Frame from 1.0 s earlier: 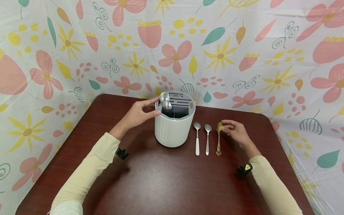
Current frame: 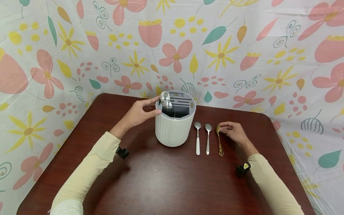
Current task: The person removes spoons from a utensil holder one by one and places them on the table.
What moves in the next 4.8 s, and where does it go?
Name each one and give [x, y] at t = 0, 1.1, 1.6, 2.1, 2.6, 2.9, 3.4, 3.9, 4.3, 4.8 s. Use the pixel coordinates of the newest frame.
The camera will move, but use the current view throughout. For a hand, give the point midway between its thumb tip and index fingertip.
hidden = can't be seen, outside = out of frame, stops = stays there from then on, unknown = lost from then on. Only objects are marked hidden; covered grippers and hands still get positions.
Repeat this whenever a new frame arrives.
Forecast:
right hand: [225, 127] [233, 121] [225, 105] [202, 98] [183, 101] [179, 102] [175, 103] [173, 105] [173, 107] [177, 102]

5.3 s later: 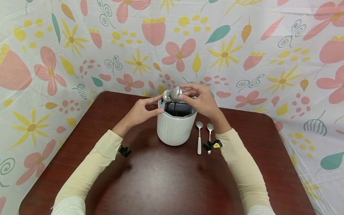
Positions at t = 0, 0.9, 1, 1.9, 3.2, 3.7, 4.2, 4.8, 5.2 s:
silver teaspoon with oval bowl: [175, 102] [187, 90] [191, 88] [225, 100] [240, 133] [237, 137] [234, 138] stops
right hand: [185, 92] [203, 73] [207, 70] [240, 84] [250, 117] [246, 122] [243, 123] [242, 125] [240, 126]

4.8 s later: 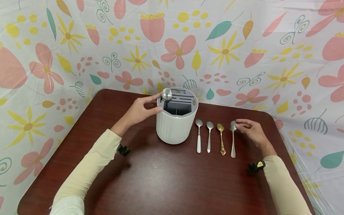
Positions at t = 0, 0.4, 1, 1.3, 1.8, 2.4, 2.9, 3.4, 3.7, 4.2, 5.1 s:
right hand: [242, 123] [241, 125] [240, 126] [241, 128] [244, 125] [242, 105] [219, 91] [194, 89] [183, 91] [176, 93] [173, 96]

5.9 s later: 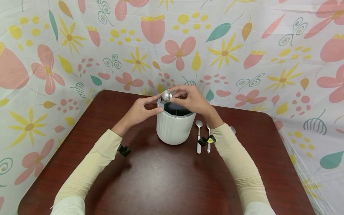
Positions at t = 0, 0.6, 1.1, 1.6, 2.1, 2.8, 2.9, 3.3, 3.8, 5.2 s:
long silver spoon with round bowl: [167, 101] [171, 95] [177, 88] [197, 77] [218, 82] [241, 96] [245, 99] [250, 113] [252, 124] [248, 140]
right hand: [175, 97] [181, 84] [190, 72] [212, 59] [235, 64] [257, 80] [260, 83] [265, 95] [263, 106] [258, 124]

